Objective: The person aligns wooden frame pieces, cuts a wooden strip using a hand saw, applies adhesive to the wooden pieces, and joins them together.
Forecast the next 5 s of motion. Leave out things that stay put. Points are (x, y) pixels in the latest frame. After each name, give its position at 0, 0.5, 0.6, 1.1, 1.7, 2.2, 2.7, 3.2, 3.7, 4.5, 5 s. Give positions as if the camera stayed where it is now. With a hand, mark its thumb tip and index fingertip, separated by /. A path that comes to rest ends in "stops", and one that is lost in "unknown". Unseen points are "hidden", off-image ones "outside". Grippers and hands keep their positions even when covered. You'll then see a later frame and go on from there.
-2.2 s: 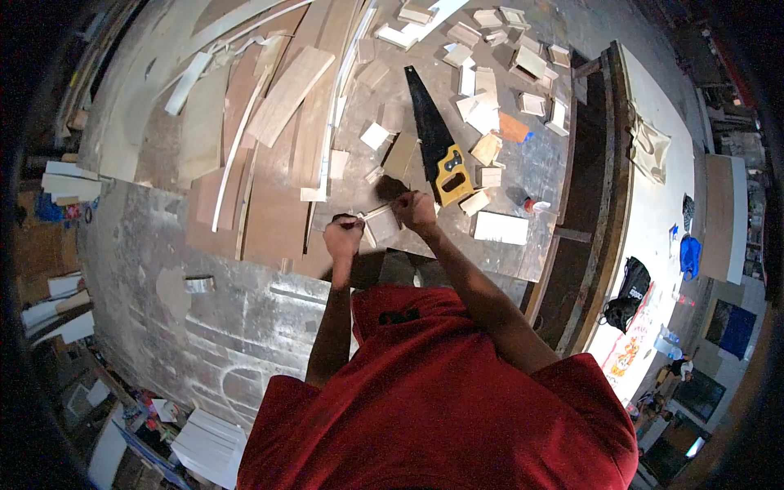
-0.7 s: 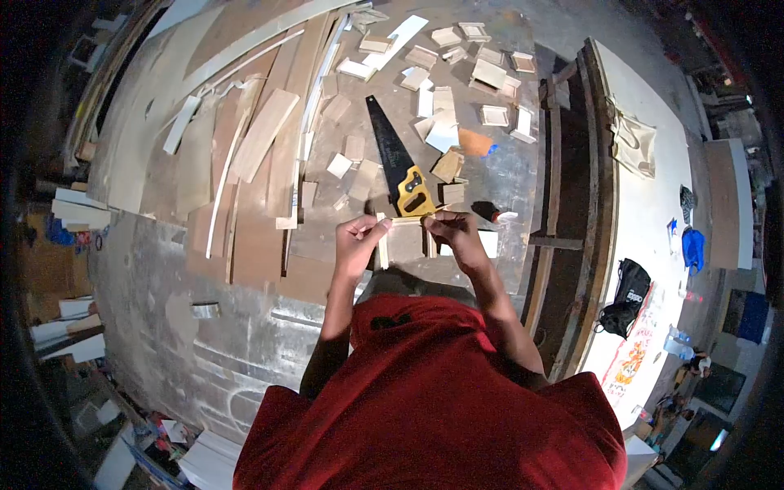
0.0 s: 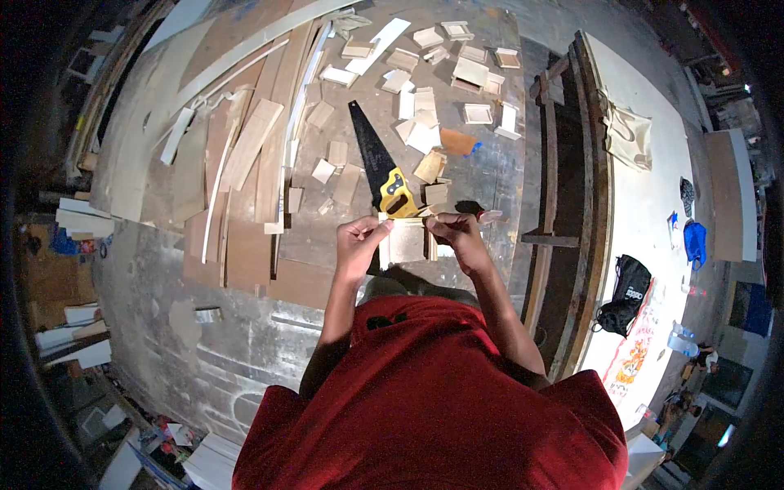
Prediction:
small wooden box frame: (405, 243) (414, 239) (417, 238) (437, 240) (442, 252) (441, 250) (436, 248) (433, 249) (428, 250) stops
left hand: (390, 225)/(388, 231) (398, 220)/(396, 229) (402, 220)/(400, 229) (421, 220)/(421, 229) (428, 236)/(427, 241) (426, 235)/(427, 239) (418, 231)/(419, 236) (415, 232)/(415, 237) (408, 235)/(409, 237) stops
right hand: (430, 221)/(425, 229) (439, 216)/(431, 219) (442, 214)/(434, 219) (462, 215)/(455, 221) (462, 229)/(455, 236) (461, 228)/(456, 235) (457, 226)/(452, 235) (455, 227)/(449, 236) (449, 230)/(444, 236) stops

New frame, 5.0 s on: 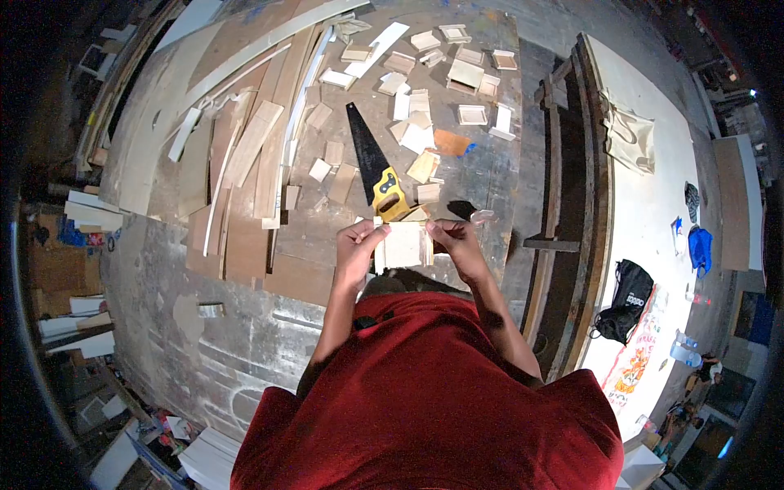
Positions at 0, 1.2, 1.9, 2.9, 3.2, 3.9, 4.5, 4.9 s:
small wooden box frame: (402, 245) (402, 244) (426, 254) (415, 243) (396, 242) (391, 262) (391, 252) (391, 252)
left hand: (387, 229)/(388, 233) (385, 227)/(380, 240) (418, 235)/(419, 236) (403, 221)/(405, 225) (357, 234)/(362, 245) (316, 211)/(314, 205) (311, 214)/(304, 206) (362, 239)/(350, 217)
right hand: (429, 226)/(423, 235) (430, 233)/(425, 233) (451, 235)/(450, 249) (442, 223)/(438, 238) (418, 229)/(411, 234) (418, 276)/(415, 271) (414, 265)/(423, 260) (421, 246)/(427, 236)

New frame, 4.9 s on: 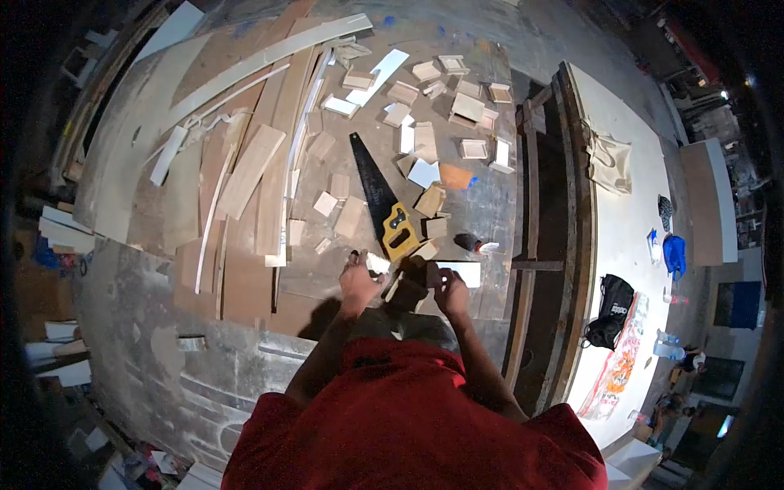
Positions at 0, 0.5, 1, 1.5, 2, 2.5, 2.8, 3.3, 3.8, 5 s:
long thin wooden strip: (212, 213) (212, 213) (212, 213) (212, 213) (212, 213) (212, 213) (212, 213) (212, 213) (212, 213) (302, 201)
left hand: (378, 276)/(365, 254) (364, 268)/(353, 252) (363, 288)/(353, 289) (366, 283)/(360, 281) (352, 255)/(350, 248) (321, 250)/(316, 241) (318, 255)/(313, 256) (328, 233)/(319, 222) (273, 222)/(270, 212) (245, 260)/(245, 256)
right hand: (436, 280)/(441, 271) (443, 284)/(443, 270) (429, 292)/(440, 284) (414, 287)/(422, 276) (427, 257)/(431, 243) (426, 255)/(425, 241) (422, 254)/(429, 241) (425, 250)/(429, 236) (421, 256)/(427, 239) (397, 224)/(399, 214)

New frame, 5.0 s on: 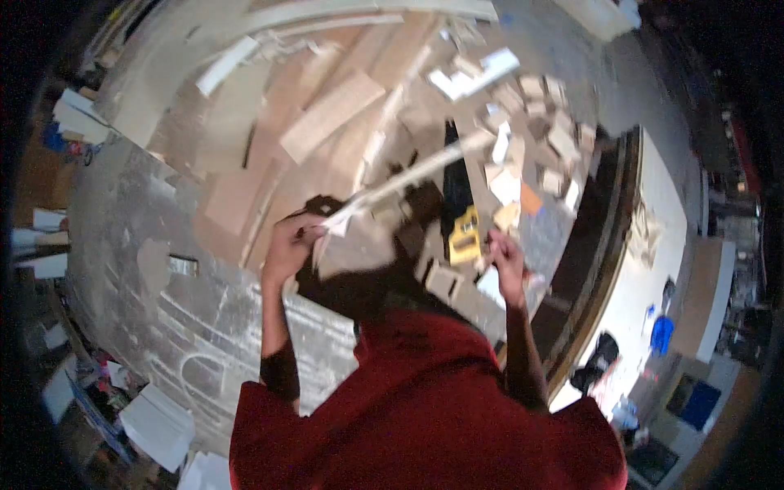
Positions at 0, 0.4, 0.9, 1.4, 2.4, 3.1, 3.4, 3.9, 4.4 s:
long thin wooden strip: (402, 181) (493, 309) (482, 313) (492, 311) (489, 311) (501, 319) (508, 331) (503, 336) (505, 309)
left hand: (322, 229)/(322, 224) (434, 289)/(432, 274) (413, 286)/(412, 282) (430, 294)/(427, 288) (429, 291)/(424, 286) (461, 308)/(461, 305) (474, 310)/(471, 307) (445, 318)/(444, 311) (424, 304)/(424, 300)
right hand: (492, 243)/(493, 231) (517, 307)/(511, 309) (510, 321)/(506, 323) (519, 317)/(517, 317) (513, 317)/(511, 318) (526, 323)/(518, 326) (495, 327)/(494, 315) (456, 321)/(457, 317) (445, 297)/(440, 297)

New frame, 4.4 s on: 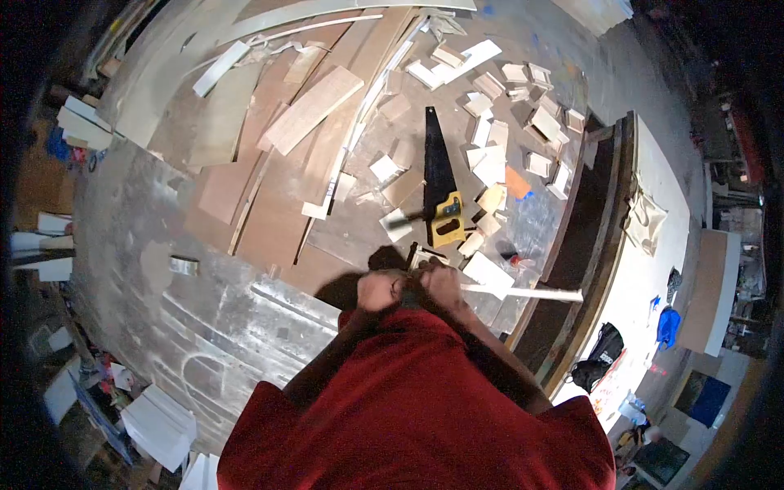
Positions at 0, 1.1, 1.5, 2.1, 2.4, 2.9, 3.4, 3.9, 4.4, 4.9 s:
long thin wooden strip: (490, 290) (364, 103) (411, 117) (631, 322) (599, 293) (613, 292) (564, 309) (554, 320) (509, 334) (499, 330)
hand saw with yellow handle: (441, 181) (442, 177) (463, 176) (675, 334) (651, 360) (586, 327) (565, 321) (562, 340) (558, 334) (549, 332)
left hand: (402, 284)/(403, 280) (336, 238)/(343, 245) (377, 243)/(381, 248) (564, 338)/(561, 336) (545, 337)/(543, 336) (569, 342)/(569, 340) (558, 349)/(557, 348) (558, 366)/(556, 364) (537, 352)/(534, 354) (531, 347)/(529, 347)
right hand: (426, 278)/(422, 280) (451, 221)/(469, 225) (488, 211)/(494, 216) (657, 387)/(656, 382) (637, 393)/(638, 392) (590, 358)/(589, 360) (567, 355)/(574, 350) (563, 370)/(569, 367) (556, 356)/(563, 355) (550, 347)/(554, 346)

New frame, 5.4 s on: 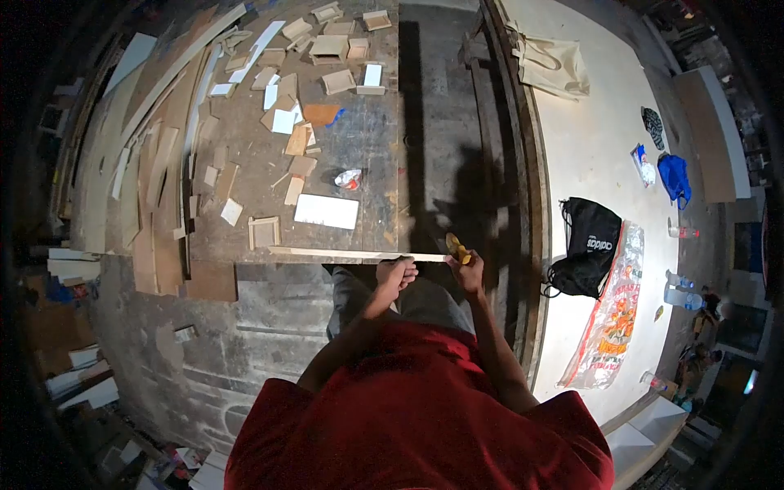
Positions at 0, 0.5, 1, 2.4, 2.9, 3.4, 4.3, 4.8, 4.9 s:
long thin wooden strip: (358, 254) (355, 254) (348, 258) (341, 254) (335, 256) (329, 252) stops
hand saw with yellow handle: (448, 239) (446, 237) (441, 236) (427, 258) (400, 255) (385, 242) (385, 242) (389, 246) (391, 256)
left hand: (412, 258)/(412, 267) (402, 254)/(400, 251) (393, 257)/(393, 256) (385, 253)/(388, 247) (380, 256)/(379, 252) (385, 255)/(389, 246) stops
right hand: (449, 255)/(458, 253) (445, 252)/(454, 251) (440, 253)/(448, 250) (433, 280)/(426, 289) (399, 278)/(394, 290) (382, 264)/(388, 280) (387, 261)/(390, 276) (391, 271)/(393, 287) (391, 273)/(395, 286)

